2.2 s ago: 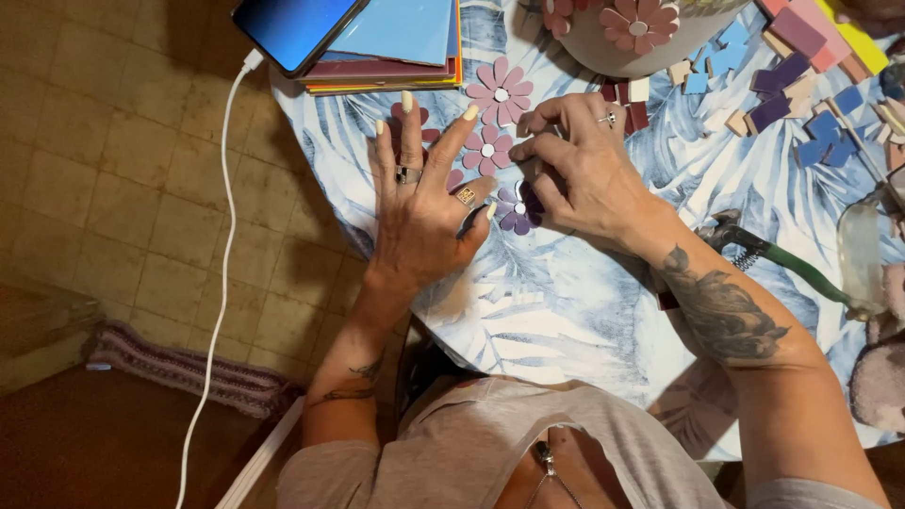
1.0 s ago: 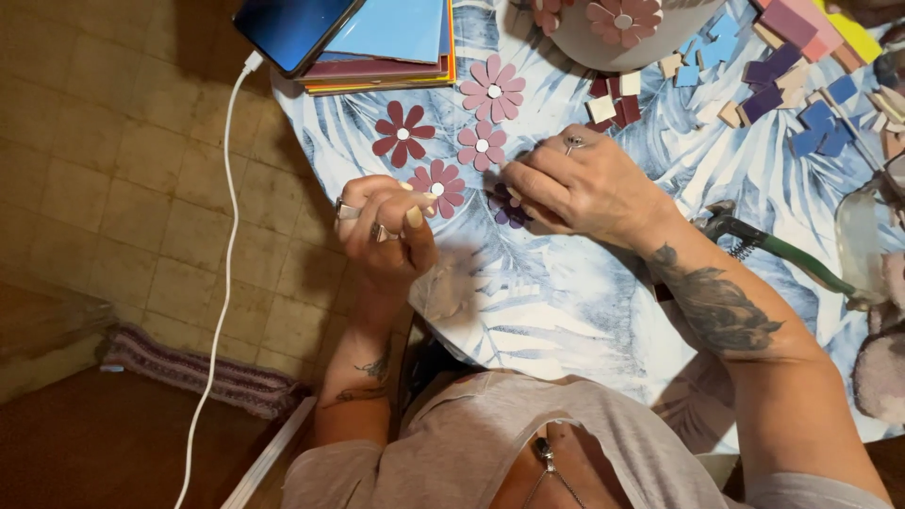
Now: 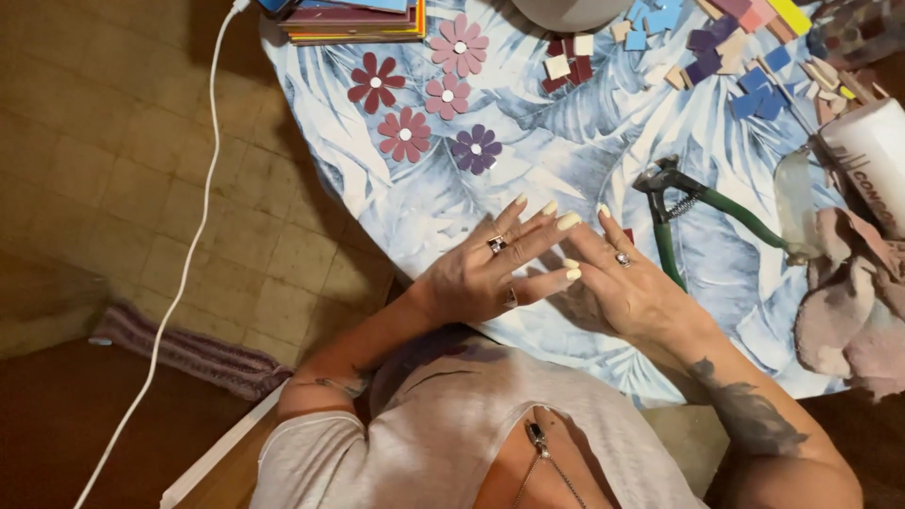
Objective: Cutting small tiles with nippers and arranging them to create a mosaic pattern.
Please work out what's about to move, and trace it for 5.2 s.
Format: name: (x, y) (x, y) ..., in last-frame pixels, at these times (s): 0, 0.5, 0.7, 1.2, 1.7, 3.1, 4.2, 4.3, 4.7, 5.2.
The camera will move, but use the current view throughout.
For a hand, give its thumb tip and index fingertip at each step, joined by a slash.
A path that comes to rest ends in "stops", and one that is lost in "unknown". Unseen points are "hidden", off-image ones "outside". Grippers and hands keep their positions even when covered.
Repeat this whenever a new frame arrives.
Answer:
green-handled tile nippers: (693, 209) (693, 209) (693, 209) (693, 209) (693, 209) (814, 228) (704, 183) (699, 187) (725, 211) (696, 278)
small dark red tile: (626, 236) (626, 236) (626, 236) (626, 236) hidden hidden (631, 135) (634, 141) (641, 156) (645, 146)
left hand: (545, 274)/(579, 278) (658, 345)/(700, 334) (648, 450)/(734, 403) (651, 467)/(744, 447) (631, 256)/(669, 253) (598, 240)/(633, 240) (637, 138)/(644, 117) (640, 143)/(647, 118) (643, 166)/(657, 137) (655, 163)/(663, 136)
right hand: (570, 279)/(562, 259) (623, 310)/(636, 230) (659, 339)/(631, 284) (614, 350)/(606, 316) (625, 258)/(604, 247) (809, 271)/(840, 320) (725, 216)/(731, 183) (729, 216)/(738, 185) (675, 241)/(777, 185) (721, 282)/(745, 283)

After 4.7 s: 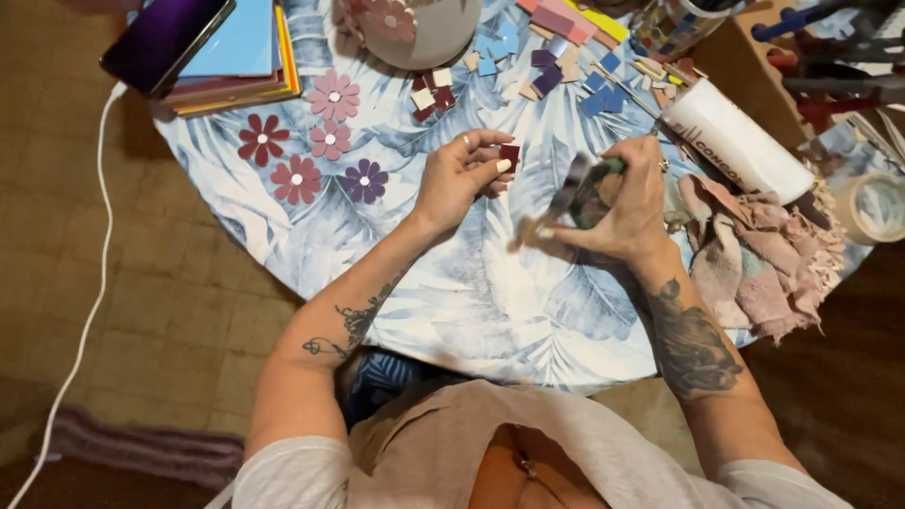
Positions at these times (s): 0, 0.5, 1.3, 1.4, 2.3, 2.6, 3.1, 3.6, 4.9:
green-handled tile nippers: (585, 191) (576, 256) (608, 172) (599, 173) (564, 186) (564, 188) (563, 191) stops
small dark red tile: (508, 158) (500, 148) (494, 157) (493, 155) (499, 170) stops
left hand: (502, 165)/(507, 138) (501, 158)/(501, 134) (488, 159)/(493, 145) (488, 153)/(494, 143) (491, 173)/(500, 160) (498, 178)/(504, 163) stops
right hand: (544, 224)/(606, 157) (587, 252)/(605, 248) (585, 194)/(585, 183) (585, 198)/(587, 173) (589, 221)/(582, 173) (592, 220)/(589, 187) (576, 214)/(586, 194) (575, 214)/(585, 193) (573, 209)/(589, 199)

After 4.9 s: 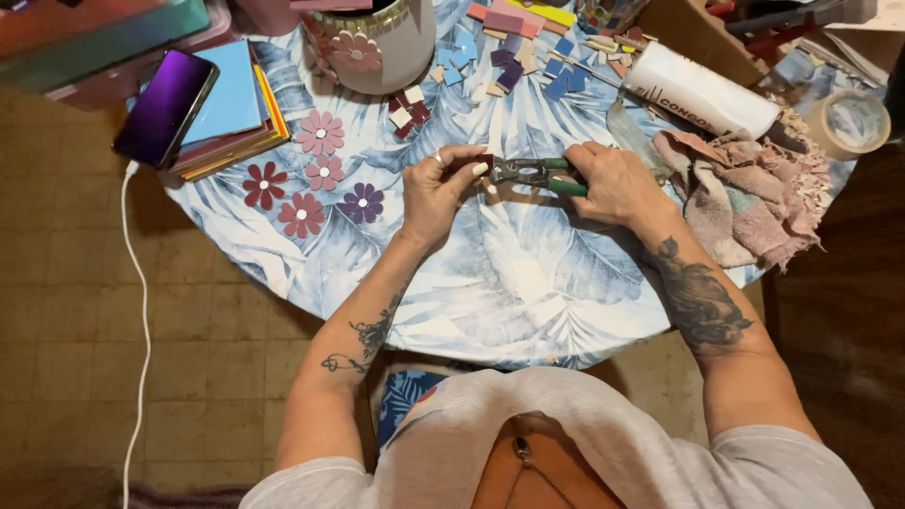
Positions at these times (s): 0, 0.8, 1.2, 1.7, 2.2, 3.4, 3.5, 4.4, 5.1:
left hand: (487, 167)/(486, 147) (484, 161)/(485, 141) (486, 163)/(488, 144) (484, 163)/(486, 141) (485, 167)/(491, 146) (484, 169)/(487, 153) (485, 168)/(487, 155) (491, 172)/(493, 159) (488, 176)/(496, 165)
right hand: (562, 183)/(574, 171) (563, 177)/(565, 151) (564, 178)/(570, 164) (564, 177)/(563, 150) (565, 177)/(566, 149) (567, 180)/(567, 154) (567, 179)/(567, 154) (575, 187)/(583, 165) (573, 186)/(582, 169)

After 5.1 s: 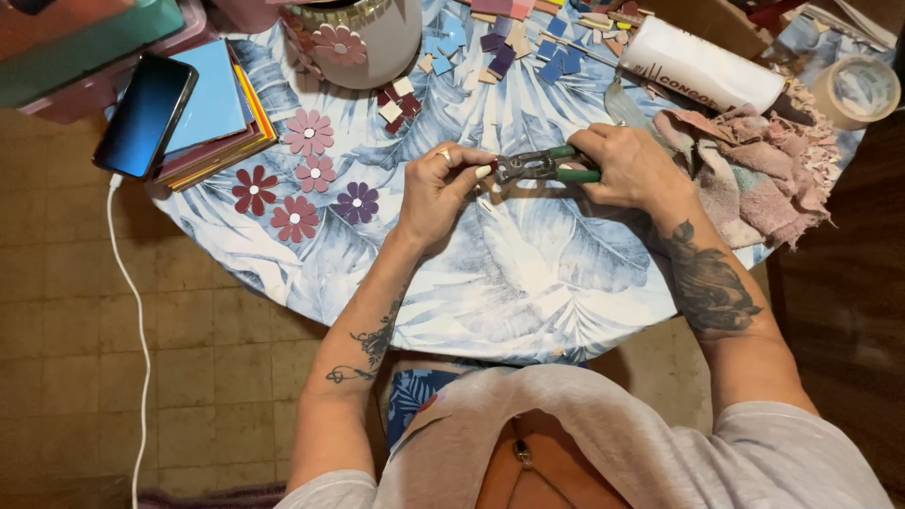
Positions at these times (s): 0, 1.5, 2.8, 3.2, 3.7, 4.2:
small dark red tile: (489, 165) (484, 167) (472, 144) (471, 146) stops
left hand: (485, 169)/(492, 157) (481, 174)/(488, 164) (465, 144)/(458, 126) (469, 148)/(468, 125) stops
right hand: (573, 173)/(582, 154) (567, 172)/(567, 144) (555, 166)/(565, 156) (558, 166)/(556, 141) (555, 165)/(554, 142) (557, 165)/(562, 154)

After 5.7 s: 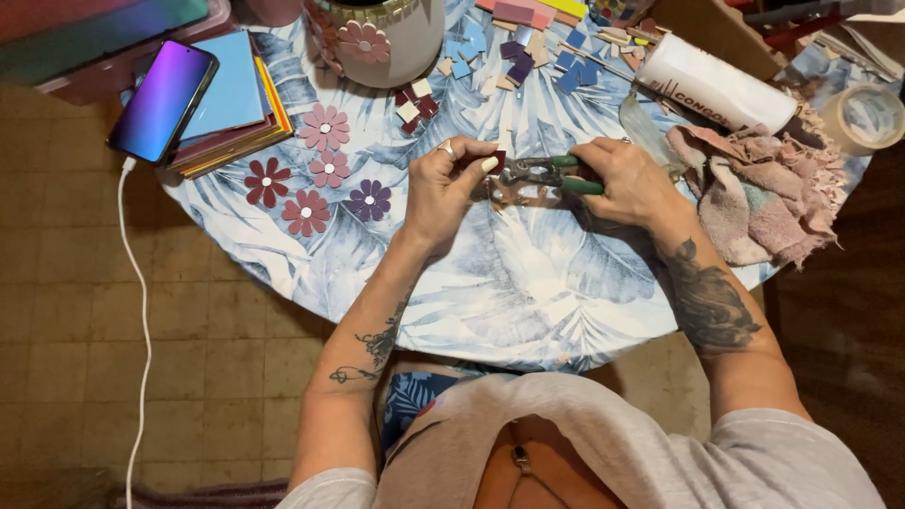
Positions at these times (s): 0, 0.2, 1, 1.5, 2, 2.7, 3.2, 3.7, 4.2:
small dark red tile: (496, 160) (496, 162) (503, 159) (503, 159) (505, 162) (513, 165) (510, 163) (511, 167) (512, 170)
left hand: (494, 161)/(499, 146) (494, 162)/(499, 146) (497, 165)/(495, 177) (496, 161)/(495, 182) stops
right hand: (572, 184)/(571, 157) (573, 182)/(570, 156) (572, 182)/(578, 170) (574, 181)/(578, 167) (572, 183)/(575, 159) (576, 184)/(585, 172) (579, 184)/(578, 158) (576, 184)/(577, 162) (573, 186)/(584, 176)

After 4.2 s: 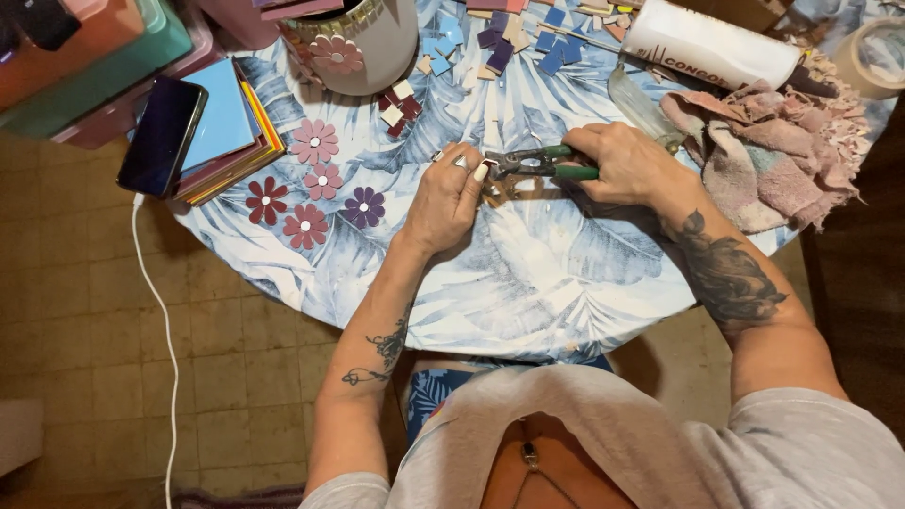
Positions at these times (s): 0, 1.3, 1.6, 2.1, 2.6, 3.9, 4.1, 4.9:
small dark red tile: (489, 164) (488, 166) (488, 168) (486, 169) (476, 155) (465, 158) (468, 159) (473, 151)
left hand: (482, 165)/(479, 181) (482, 167)/(481, 185) (482, 169)/(479, 187) (480, 169)/(480, 187) (469, 158)/(470, 180) (453, 158)/(463, 181) (458, 159)/(464, 183) (465, 152)/(467, 167)
right hand: (561, 171)/(573, 159) (566, 170)/(567, 151) (568, 171)/(582, 163) (567, 169)/(566, 154) (559, 174)/(555, 148) (544, 172)/(547, 161) (545, 173)/(543, 154) (568, 160)/(563, 146)

